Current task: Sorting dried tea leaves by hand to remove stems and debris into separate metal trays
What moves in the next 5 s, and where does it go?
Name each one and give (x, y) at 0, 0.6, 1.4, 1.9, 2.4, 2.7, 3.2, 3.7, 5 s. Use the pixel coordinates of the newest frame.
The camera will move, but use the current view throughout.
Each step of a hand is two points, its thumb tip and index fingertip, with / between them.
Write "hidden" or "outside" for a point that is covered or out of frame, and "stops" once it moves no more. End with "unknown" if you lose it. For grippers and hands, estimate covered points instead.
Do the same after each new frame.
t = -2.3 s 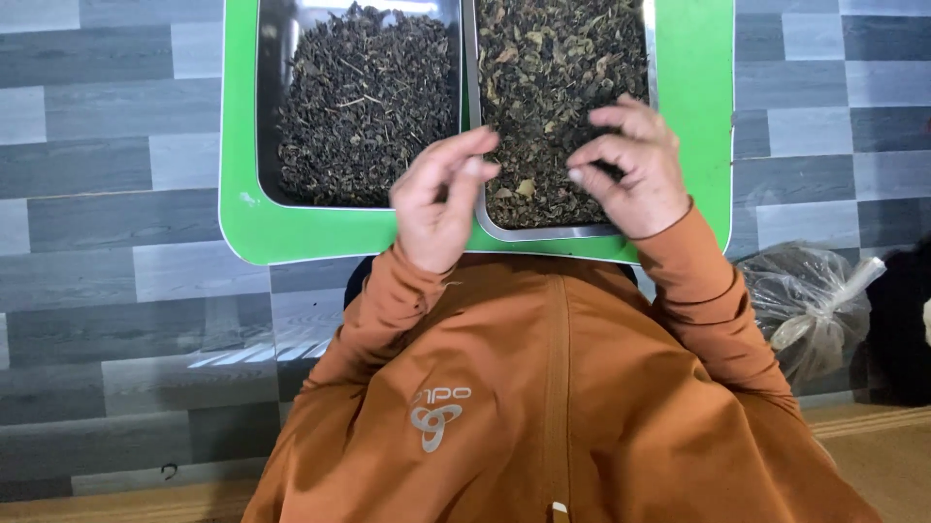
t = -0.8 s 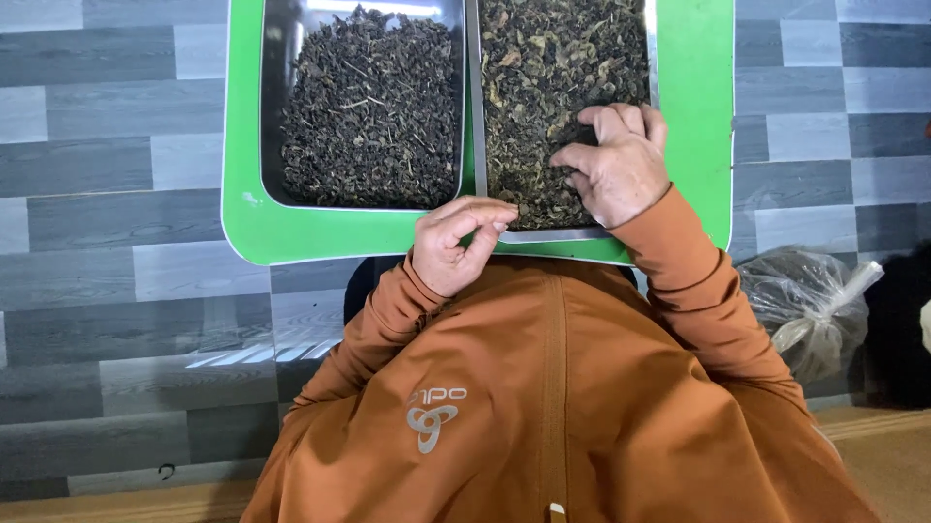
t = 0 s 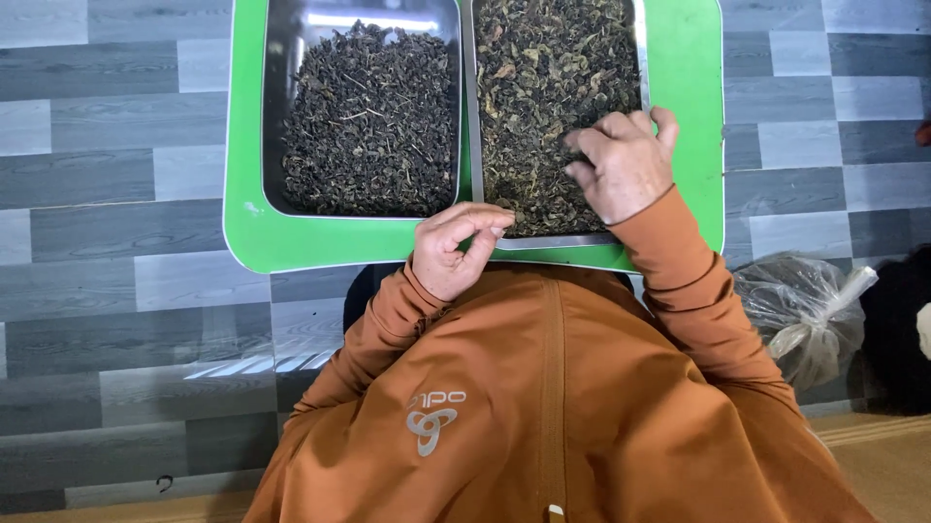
left hand: (497, 220)/(506, 229) (505, 223)/(520, 227) (526, 229)/(540, 235) (525, 231)/(538, 236) (536, 219)/(557, 222) (531, 216)/(548, 220) (530, 220)/(543, 227) (530, 228)/(545, 229) (527, 225)/(539, 235)
right hand: (575, 168)/(571, 151) (587, 147)/(586, 121) (544, 143)/(549, 125) (564, 148)/(575, 138) (578, 154)/(595, 151) (580, 164)/(595, 157) (465, 130)/(469, 129) (540, 109)/(551, 114) (578, 120)/(565, 116)

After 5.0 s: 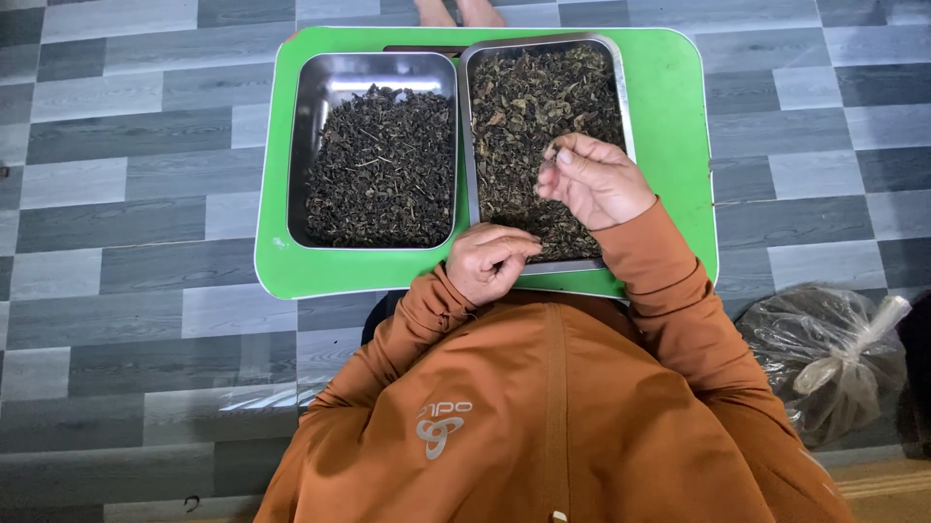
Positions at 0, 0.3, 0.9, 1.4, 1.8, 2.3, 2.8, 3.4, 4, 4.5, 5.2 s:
left hand: (522, 244)/(534, 253) (522, 237)/(536, 227) (546, 181)/(551, 183) (420, 150)/(419, 150) (406, 175)/(398, 149) (521, 261)/(515, 254) (512, 185)/(505, 182) (513, 189)/(508, 177) (485, 158)/(487, 161) (358, 165)/(356, 154) (451, 177)/(451, 161)
right hand: (562, 153)/(551, 150) (563, 160)/(551, 159) (558, 184)/(550, 186) (572, 182)/(572, 181) (510, 194)/(506, 172) (551, 166)/(548, 164) (567, 186)/(567, 177) (574, 194)/(573, 186) (573, 194)/(573, 190) (521, 214)/(521, 211) (537, 207)/(539, 199)

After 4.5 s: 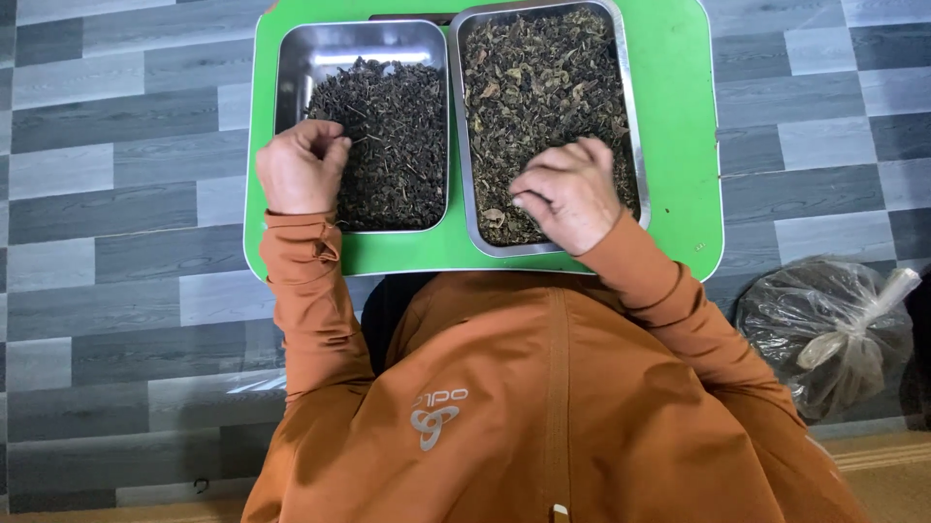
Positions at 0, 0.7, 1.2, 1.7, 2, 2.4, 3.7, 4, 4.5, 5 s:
shallow metal tray of greenish tea leaves: (545, 125) (545, 125) (545, 125) (545, 125) (550, 132) (547, 103) stops
left hand: (342, 148)/(340, 136) (439, 161)/(438, 144) (541, 202)/(541, 182) (536, 206)/(538, 183) (532, 275)/(561, 221) (536, 232)/(543, 218) (528, 225)/(534, 214) stops
right hand: (515, 198)/(514, 196) (531, 192)/(533, 183) (567, 176)/(555, 168) (596, 175)/(592, 160) (627, 225)/(636, 209) (612, 252)/(616, 251) (544, 171)/(549, 170) (574, 215)/(588, 224) (596, 241)/(592, 241) (578, 216)/(579, 213)

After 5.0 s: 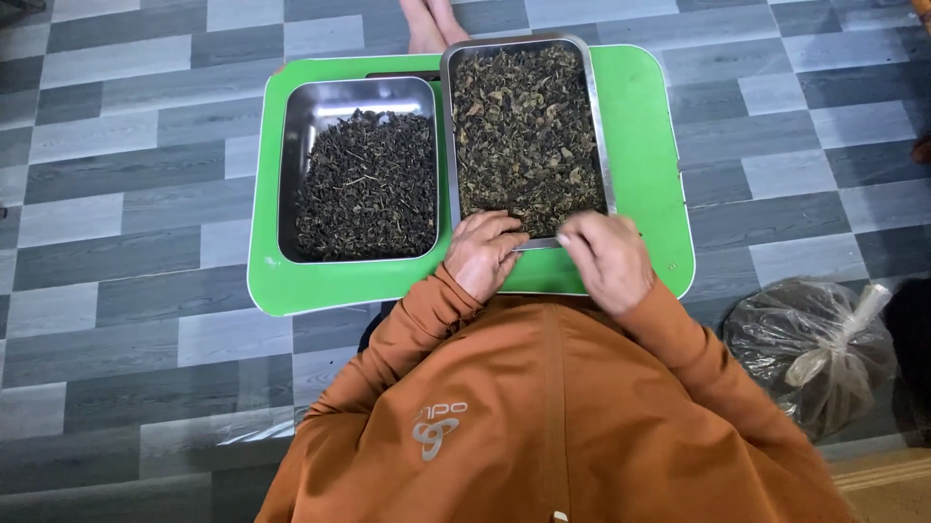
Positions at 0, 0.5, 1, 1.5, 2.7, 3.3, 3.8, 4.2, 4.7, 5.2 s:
left hand: (518, 253)/(527, 240) (525, 258)/(532, 244) (490, 218)/(491, 198) (486, 178)/(486, 173) (462, 206)/(467, 191) (477, 216)/(484, 200) (490, 217)/(490, 202) (498, 221)/(492, 207) (500, 208)/(492, 200) (476, 185)/(471, 182)
right hand: (561, 237)/(562, 234) (458, 172)/(445, 161) (525, 230)/(524, 206) (538, 186)/(542, 181) (510, 196)/(515, 193) (533, 180)/(521, 182) (549, 160)/(534, 170) (554, 155)/(535, 173) (422, 168)/(419, 170) (521, 200)/(524, 194)

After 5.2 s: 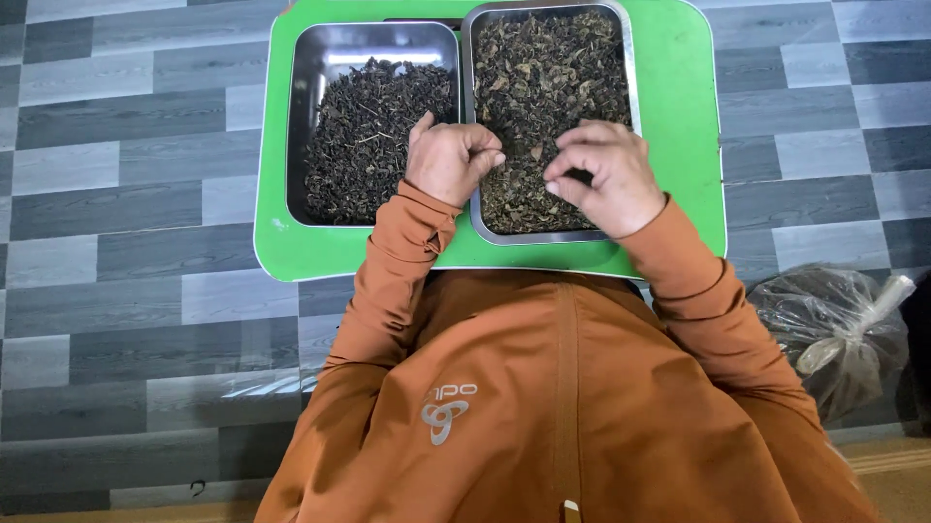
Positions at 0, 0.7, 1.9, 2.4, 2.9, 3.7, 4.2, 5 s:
left hand: (500, 160)/(495, 157) (489, 155)/(496, 143) (489, 170)/(495, 156) (516, 206)/(514, 195) (510, 162)/(507, 163) (498, 154)/(508, 151) (505, 172)/(507, 154) (523, 192)/(528, 179)
right hand: (551, 181)/(555, 175) (528, 203)/(528, 197) (535, 169)/(537, 170) (578, 147)/(575, 147) (596, 143)/(592, 140) (604, 172)/(604, 160) (590, 173)/(578, 166) (591, 213)/(581, 191)

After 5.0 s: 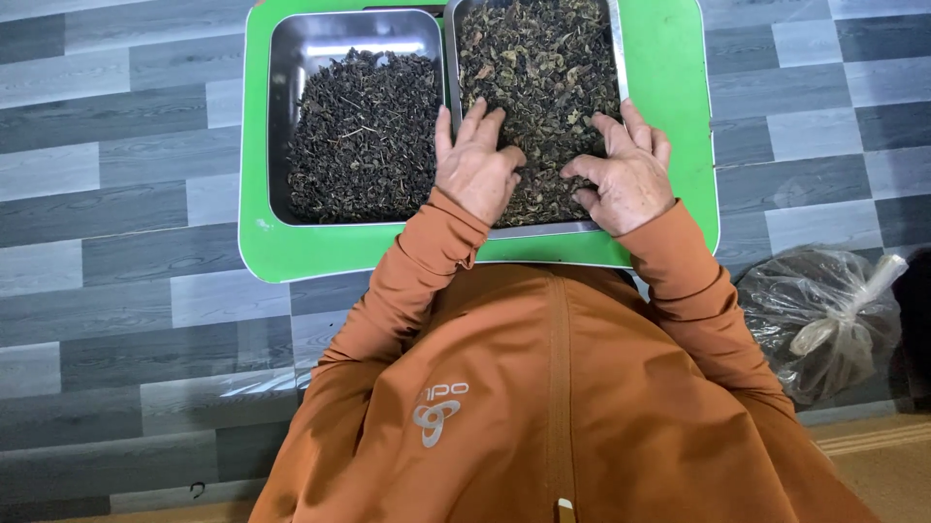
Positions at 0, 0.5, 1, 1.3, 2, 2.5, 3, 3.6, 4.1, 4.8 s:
left hand: (512, 179)/(517, 166) (496, 185)/(504, 161) (487, 182)/(492, 158) (486, 184)/(493, 159) (526, 169)/(533, 148) (547, 162)/(542, 149) (400, 127)/(391, 123) (378, 142)/(375, 132) (460, 156)/(460, 143) (503, 192)/(505, 169)
right hand: (582, 199)/(572, 177) (578, 160)/(583, 144) (532, 170)/(535, 157) (543, 161)/(546, 159) (582, 139)/(577, 136) (558, 148)/(551, 150) (504, 189)/(512, 151) (580, 139)/(570, 130) (570, 176)/(555, 181) (586, 161)/(589, 156)

